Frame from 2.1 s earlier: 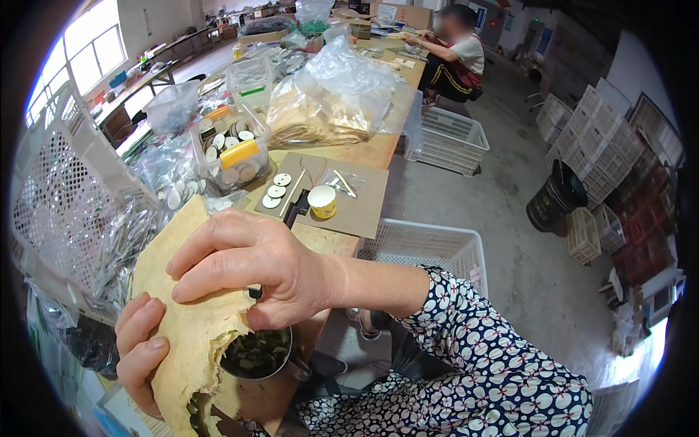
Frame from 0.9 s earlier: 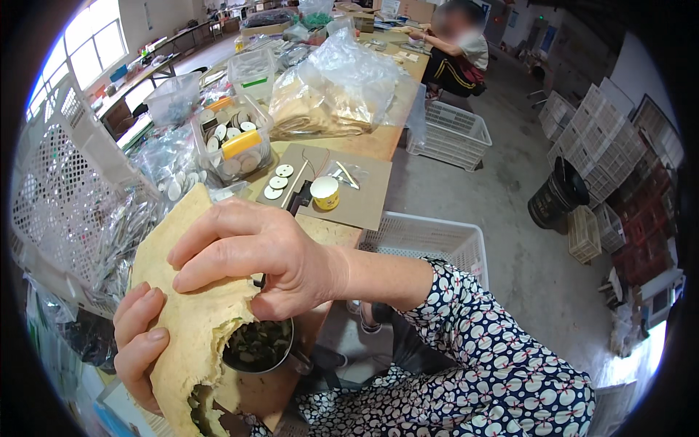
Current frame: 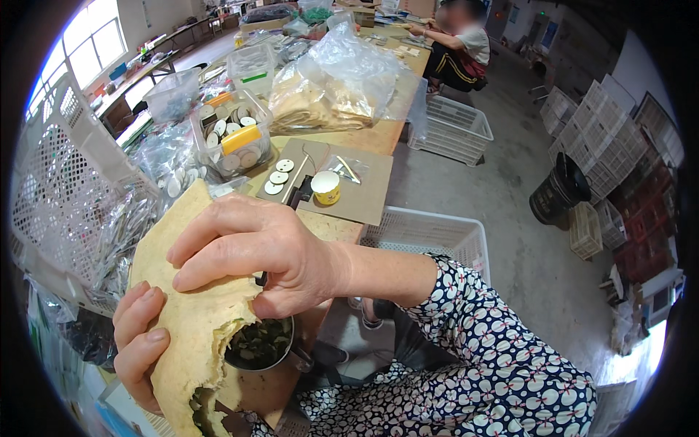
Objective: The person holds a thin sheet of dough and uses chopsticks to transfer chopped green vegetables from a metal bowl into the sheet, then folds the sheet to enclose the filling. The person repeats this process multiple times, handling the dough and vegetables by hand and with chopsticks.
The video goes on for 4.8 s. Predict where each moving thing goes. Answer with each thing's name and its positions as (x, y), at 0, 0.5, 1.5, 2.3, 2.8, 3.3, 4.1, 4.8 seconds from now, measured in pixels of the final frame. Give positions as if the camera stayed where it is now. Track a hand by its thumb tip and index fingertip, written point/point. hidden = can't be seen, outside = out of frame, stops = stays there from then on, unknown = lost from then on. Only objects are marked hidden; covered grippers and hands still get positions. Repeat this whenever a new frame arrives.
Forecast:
folded yellow flatbread with green filling: (191, 309) (196, 311) (217, 320) (241, 281) (263, 334) (290, 362) (285, 324) (292, 358)
right hand: (233, 326)/(187, 285) (241, 324)/(191, 287) (252, 324)/(213, 283) (271, 267)/(249, 244) (300, 325)/(265, 283) (330, 355)/(310, 332) (312, 326)/(285, 300) (331, 354)/(310, 333)

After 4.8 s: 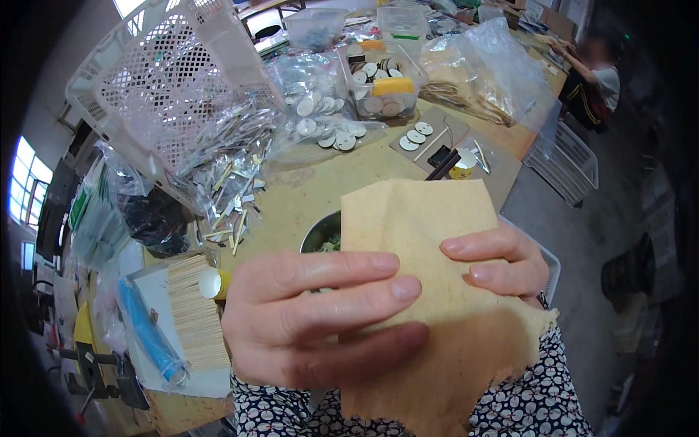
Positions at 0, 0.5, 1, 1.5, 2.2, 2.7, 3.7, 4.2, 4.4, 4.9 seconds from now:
folded yellow flatbread with green filling: (437, 304) (448, 310) (432, 308) (431, 305) (425, 306) (433, 303) (419, 319) (410, 324) (409, 315) (404, 279)
left hand: (375, 312)/(405, 327) (480, 420)/(481, 413) (390, 381)/(423, 387) (405, 421)/outside (379, 407)/outside (408, 382)/(439, 404) (427, 405)/(435, 403) (400, 362)/(416, 363) (409, 354)/(425, 351) (391, 323)/(431, 311)
right hand: (461, 313)/(464, 284) (476, 351)/(486, 343) (466, 359)/(484, 358) (484, 362)/(485, 356) (468, 359)/(480, 352) (460, 343)/(475, 326) (448, 352)/(430, 326) (443, 355)/(430, 320) (443, 341)/(432, 306) (429, 302)/(415, 260)

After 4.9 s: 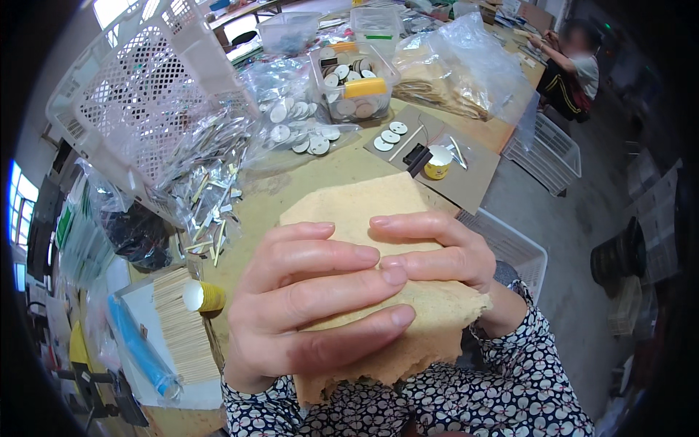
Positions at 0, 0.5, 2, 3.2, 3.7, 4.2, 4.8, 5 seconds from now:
folded yellow flatbread with green filling: (377, 284) (389, 267) (385, 269) (381, 270) (382, 268) (383, 268) (381, 269) (369, 264)
left hand: (366, 329)/(404, 316) (390, 330)/(399, 312) (394, 342)/(387, 314) (382, 329)/(403, 317) (394, 341)/(388, 316) (397, 339)/(385, 314) (387, 333)/(406, 314) (375, 328)/(385, 309)
right hand: (406, 305)/(387, 264) (456, 311)/(380, 254) (442, 306)/(378, 253) (417, 303)/(378, 255) (427, 305)/(378, 256) (427, 308)/(378, 253) (411, 299)/(378, 253) (409, 298)/(368, 247)

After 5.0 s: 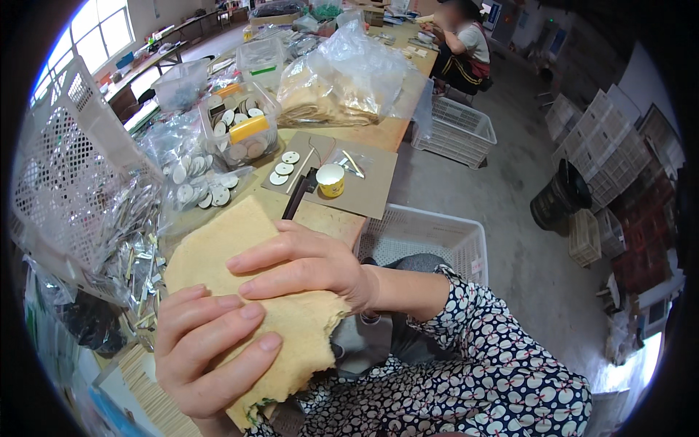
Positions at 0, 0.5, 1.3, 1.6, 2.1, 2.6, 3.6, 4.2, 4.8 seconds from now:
folded yellow flatbread with green filling: (253, 306) (179, 285) (201, 285) (176, 285) (178, 291) (193, 290) (204, 292) (202, 289) (199, 288)
left hand: (278, 360)/(274, 343) (170, 370)/(119, 277) (208, 329)/(170, 305) (178, 337)/(145, 302) (186, 336)/(152, 316) (203, 341)/(162, 315) (211, 340)/(171, 314) (211, 340)/(171, 312) (188, 322)/(165, 309)
right hand: (305, 326)/(252, 290) (206, 292)/(167, 272) (230, 300)/(190, 270) (238, 292)/(200, 193) (387, 128)/(374, 125) (392, 135)/(373, 134) (398, 139)/(378, 137) stops

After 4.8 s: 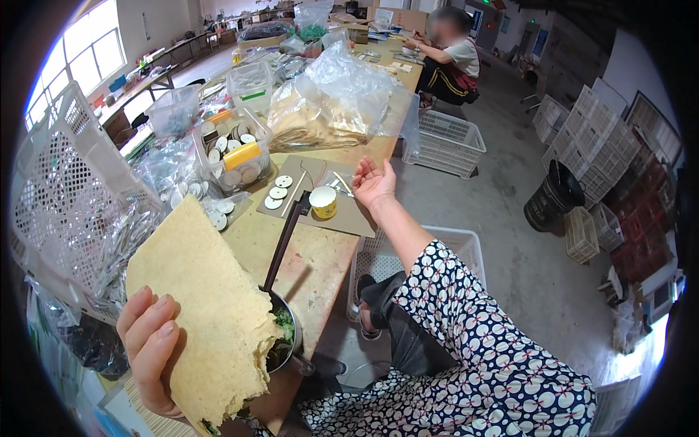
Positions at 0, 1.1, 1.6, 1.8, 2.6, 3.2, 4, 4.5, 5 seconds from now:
left hand: (194, 343)/(172, 331) (219, 376)/(171, 325) (208, 345)/(171, 326) (208, 341)/(172, 323) (213, 348)/(174, 323) (212, 340)/(175, 319) (217, 354)/(171, 312) (209, 338)/(179, 316) (218, 358)/(174, 315)
right hand: (385, 158)/(366, 157) (386, 158)/(367, 158) (386, 157)/(366, 157) (386, 158)/(366, 158) (385, 157)/(366, 157) (384, 156)/(365, 156) (380, 155)/(363, 156) (372, 152)/(355, 152) (355, 154)/(341, 153)

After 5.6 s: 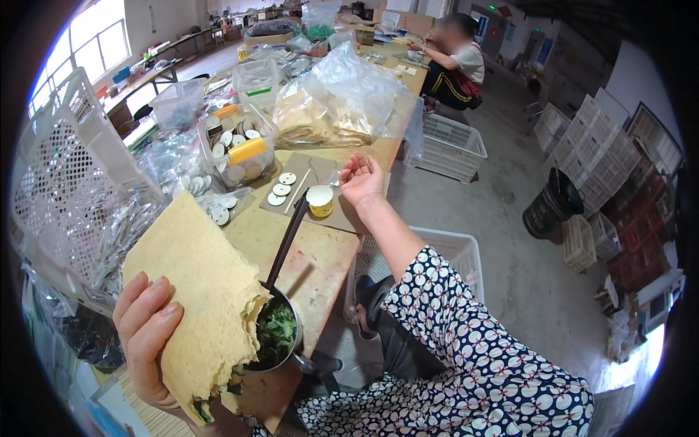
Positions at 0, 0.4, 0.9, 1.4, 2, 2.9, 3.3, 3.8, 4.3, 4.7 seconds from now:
left hand: (214, 328)/(176, 312) (223, 332)/(183, 310) (217, 328)/(185, 314) (216, 326)/(185, 312) (234, 371)/(176, 305) (230, 365)/(176, 306) unknown

